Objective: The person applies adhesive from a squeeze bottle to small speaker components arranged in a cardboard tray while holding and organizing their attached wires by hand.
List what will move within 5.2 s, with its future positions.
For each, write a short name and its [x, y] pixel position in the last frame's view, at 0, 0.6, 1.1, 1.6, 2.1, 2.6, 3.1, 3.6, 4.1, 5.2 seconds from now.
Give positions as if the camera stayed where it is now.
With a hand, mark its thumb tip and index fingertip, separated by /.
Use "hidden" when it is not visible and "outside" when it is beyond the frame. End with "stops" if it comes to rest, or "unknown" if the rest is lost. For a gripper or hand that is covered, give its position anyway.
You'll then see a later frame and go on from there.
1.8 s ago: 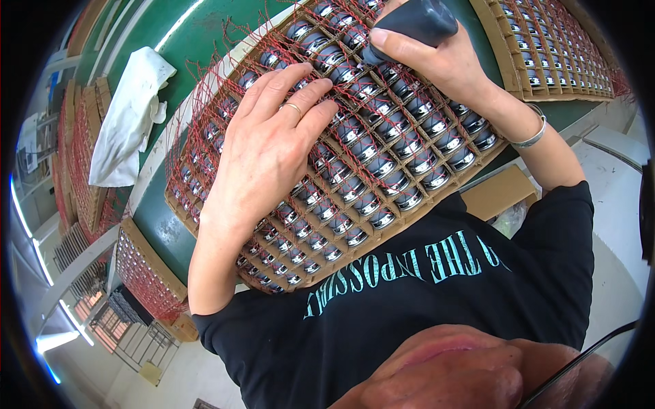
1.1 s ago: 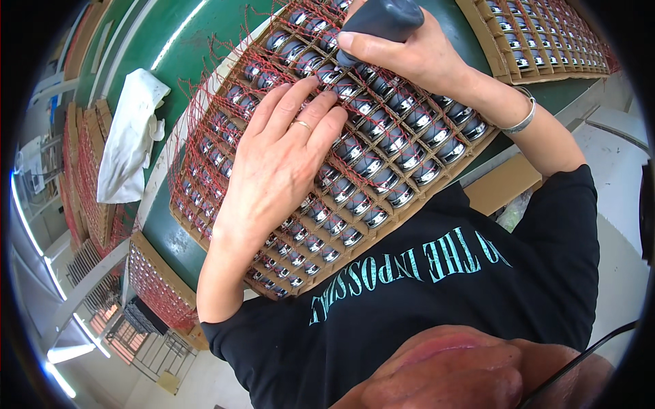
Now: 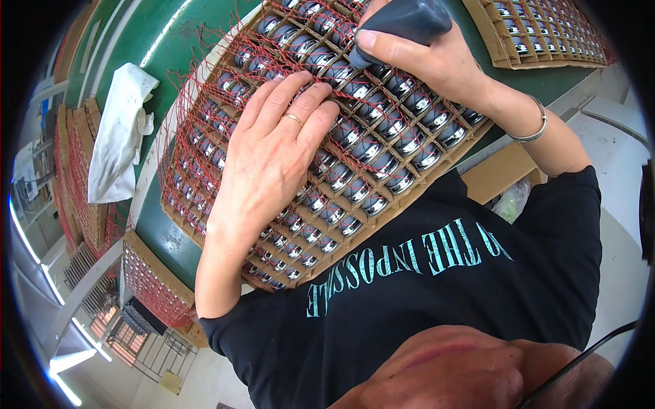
dark adhesive squeeze bottle: [405, 24] [399, 29] [410, 17] [405, 21] [403, 22] [442, 44] [445, 35] [420, 52] [421, 50] [433, 46]
left hand: [290, 132]/[329, 103] [288, 134]/[329, 100] [273, 140]/[316, 105] [203, 173]/[226, 136] [203, 170]/[226, 137] [208, 188]/[228, 153] [313, 127]/[340, 115] unknown
right hand: [358, 45]/[371, 41] [356, 54]/[370, 46] [363, 36]/[377, 34] [360, 42]/[378, 38] [359, 44]/[377, 39] [400, 46]/[405, 44] [410, 26]/[411, 31] [376, 73]/[382, 64] [376, 72]/[383, 61] [389, 65]/[394, 56]

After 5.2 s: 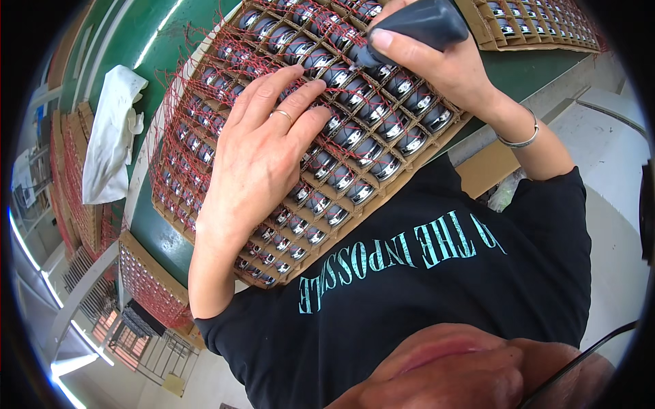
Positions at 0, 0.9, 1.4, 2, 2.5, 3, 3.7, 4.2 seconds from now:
dark adhesive squeeze bottle: [418, 29] [402, 40] [419, 31] [419, 32] [414, 33] [416, 26] [434, 33] [427, 67]
left hand: [279, 135]/[319, 109] [281, 133]/[320, 107] [262, 133]/[293, 105] [233, 150]/[258, 121] [223, 157]/[245, 128] [247, 154]/[274, 127] [281, 140]/[316, 113] [293, 147]/[335, 116]
right hand: [373, 49]/[378, 41] [358, 69]/[362, 54] [373, 51]/[381, 43] [373, 51]/[384, 43] [369, 53]/[380, 45] [370, 45]/[384, 42] [390, 48]/[393, 42] [380, 89]/[385, 71]

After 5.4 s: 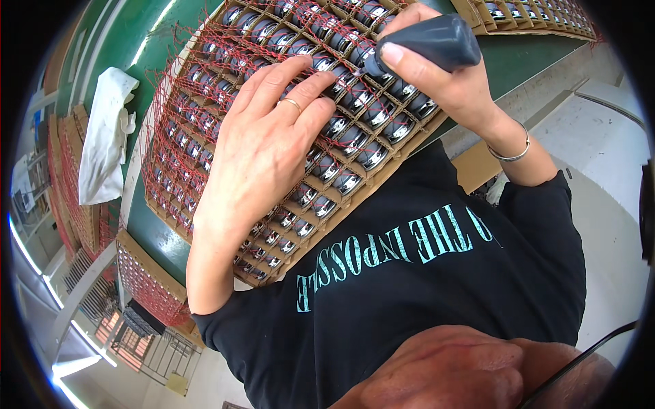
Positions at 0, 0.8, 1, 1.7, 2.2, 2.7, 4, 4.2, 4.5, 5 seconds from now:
dark adhesive squeeze bottle: [429, 45] [419, 52] [420, 52] [418, 56] [413, 58] [440, 44] [439, 87] [439, 87] [439, 88] [450, 83]
left hand: [284, 125]/[322, 102] [281, 129]/[319, 102] [282, 128]/[320, 102] [278, 130]/[319, 104] [291, 128]/[314, 103] [285, 120]/[325, 100] [257, 175]/[262, 153] [252, 174]/[256, 152] [250, 173]/[256, 148] [155, 215]/[149, 200]
right hand: [380, 58]/[387, 45] [371, 68]/[376, 53] [374, 68]/[380, 53] [372, 72]/[375, 55] [368, 70]/[369, 58] [392, 52]/[396, 40] [400, 93]/[398, 73] unknown

